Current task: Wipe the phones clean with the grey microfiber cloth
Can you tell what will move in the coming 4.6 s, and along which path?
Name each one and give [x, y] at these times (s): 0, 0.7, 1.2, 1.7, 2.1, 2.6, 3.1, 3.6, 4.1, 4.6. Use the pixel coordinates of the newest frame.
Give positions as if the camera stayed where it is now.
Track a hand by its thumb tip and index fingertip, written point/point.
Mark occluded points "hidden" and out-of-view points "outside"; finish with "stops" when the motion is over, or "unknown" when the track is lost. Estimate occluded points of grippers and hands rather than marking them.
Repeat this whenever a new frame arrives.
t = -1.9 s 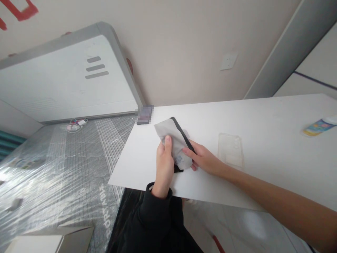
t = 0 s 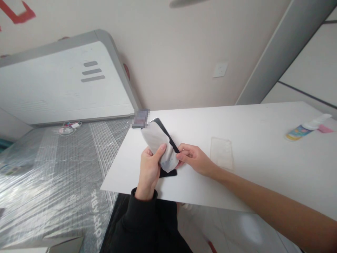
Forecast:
grey microfiber cloth: [160, 145] [154, 147] [156, 150] [165, 157] [176, 163] [181, 167] [179, 165] [162, 153] [169, 156] [171, 162]
black phone with pink edges: [167, 136] [165, 143] [171, 146] [176, 144] [181, 145] [185, 147] [183, 152] [159, 140] [178, 144] [181, 151]
left hand: [166, 143]/[165, 143] [151, 140]/[150, 139] [153, 142]/[150, 140] [165, 145]/[167, 147] [178, 155]/[180, 158] [182, 156]/[183, 163] [181, 154]/[179, 158] [156, 143]/[156, 141] [166, 146]/[164, 146] [174, 152]/[172, 153]
right hand: [173, 155]/[176, 159] [176, 150]/[178, 158] [185, 137]/[189, 150] [187, 135]/[184, 138] [188, 132]/[185, 136] [187, 132]/[185, 139] [186, 138]/[183, 148] [176, 147]/[176, 156] [194, 129]/[192, 141] [187, 134]/[189, 143]

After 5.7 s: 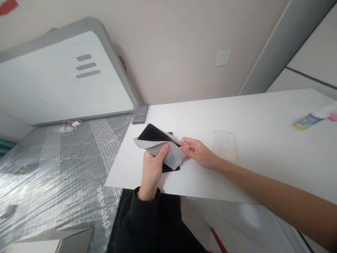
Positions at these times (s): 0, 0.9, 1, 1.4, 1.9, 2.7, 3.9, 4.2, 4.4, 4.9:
grey microfiber cloth: hidden hidden hidden [184, 178] [183, 176] [184, 176] [178, 183] [203, 182] [204, 179] [196, 173]
black phone with pink edges: [159, 136] [245, 146] [243, 151] [227, 161] [221, 159] [214, 156] [213, 154] [212, 156] [212, 156] [208, 155]
clear phone case: [225, 146] [227, 153] [226, 153] [223, 169] [223, 167] hidden hidden hidden hidden hidden
right hand: [175, 150]/[177, 151] [259, 157]/[258, 155] [257, 163]/[255, 159] [237, 176]/[231, 156] [223, 179]/[227, 153] [218, 175]/[216, 152] [216, 172]/[214, 152] [227, 150]/[220, 140] [213, 135]/[211, 136] [213, 134]/[206, 134]

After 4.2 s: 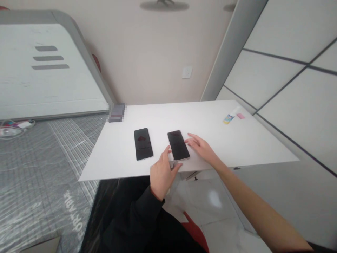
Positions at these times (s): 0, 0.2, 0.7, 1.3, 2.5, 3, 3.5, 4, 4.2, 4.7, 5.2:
grey microfiber cloth: [172, 165] [173, 164] [166, 160] [154, 165] [135, 162] [170, 153] [189, 149] [196, 142] [200, 120] [192, 145] [189, 144]
black phone with pink edges: [178, 145] [178, 146] [175, 143] [173, 138] [161, 143] stops
left hand: [177, 163]/[170, 149] [180, 162]/[169, 146] [175, 163]/[170, 149] [159, 156]/[154, 141] [142, 159]/[135, 145] [166, 147]/[175, 139] [174, 144]/[175, 142] [177, 132]/[178, 137] [181, 121]/[186, 120] [182, 150]/[181, 137] [144, 136]/[139, 129]
right hand: [187, 140]/[184, 134] [179, 130]/[179, 132] [178, 128]/[174, 130] [173, 152]/[174, 133] [168, 149]/[167, 141] [173, 161]/[173, 152] [193, 145]/[197, 155] [213, 127]/[212, 134] [219, 114]/[212, 117] [198, 145]/[193, 138] [235, 117]/[242, 111]

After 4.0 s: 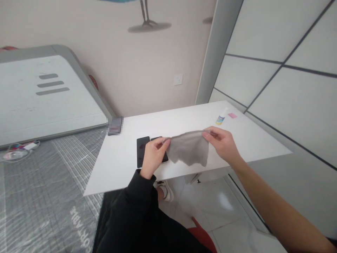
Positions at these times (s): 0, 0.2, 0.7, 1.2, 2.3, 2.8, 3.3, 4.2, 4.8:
grey microfiber cloth: [188, 148] [190, 126] [188, 149] [185, 149] stops
small spray bottle: [221, 118] [221, 118] [221, 118] [221, 118] [212, 161] [200, 143] [195, 141] [220, 119] [220, 120]
left hand: [171, 139]/[172, 144] [173, 129]/[178, 127] [180, 155]/[178, 142] [143, 146]/[137, 139] [134, 150]/[133, 144] [136, 151]/[135, 146] [137, 151]/[136, 146] [142, 153]/[137, 145] [148, 151]/[135, 142]
right hand: [201, 131]/[203, 137] [206, 119]/[202, 121] [194, 148]/[189, 142] [225, 118]/[232, 111] [210, 147]/[197, 145] [194, 146]/[190, 135] [195, 143]/[188, 139] [214, 121]/[221, 107] [199, 136]/[201, 132]

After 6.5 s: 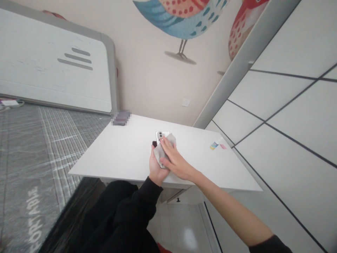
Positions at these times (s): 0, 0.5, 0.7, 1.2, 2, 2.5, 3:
grey microfiber cloth: [165, 148] [152, 147] [153, 149] [151, 154] [158, 134] [168, 130] [166, 132]
white-backed phone: [162, 144] [155, 139] [156, 138] [151, 141] [164, 152] [162, 136] [163, 142]
left hand: [154, 144]/[164, 136] [151, 144]/[159, 134] [151, 144]/[160, 134] [144, 144]/[157, 135] [156, 143]/[160, 133] [157, 129]/[155, 121] [162, 135]/[160, 129]
right hand: [159, 160]/[160, 139] [151, 151]/[157, 134] [153, 151]/[158, 134] [149, 156]/[154, 137] [157, 130]/[156, 124] [165, 124]/[158, 129] [166, 130]/[162, 129]

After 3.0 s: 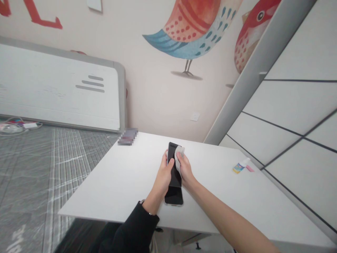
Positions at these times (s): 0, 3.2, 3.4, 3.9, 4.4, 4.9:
grey microfiber cloth: [179, 155] [182, 172] [187, 172] [184, 150] [180, 161] [155, 177]
white-backed phone: [174, 165] [174, 159] [179, 163] [186, 167] [167, 161] [150, 156]
left hand: [174, 158]/[171, 149] [179, 168]/[181, 153] [182, 172]/[183, 157] [193, 174]/[189, 156] [176, 174]/[178, 148] [140, 155]/[156, 150]
right hand: [177, 150]/[172, 149] [180, 154]/[162, 148] [187, 149]/[167, 145] [194, 150]/[179, 145] [183, 177]/[175, 154] [157, 194]/[153, 163]

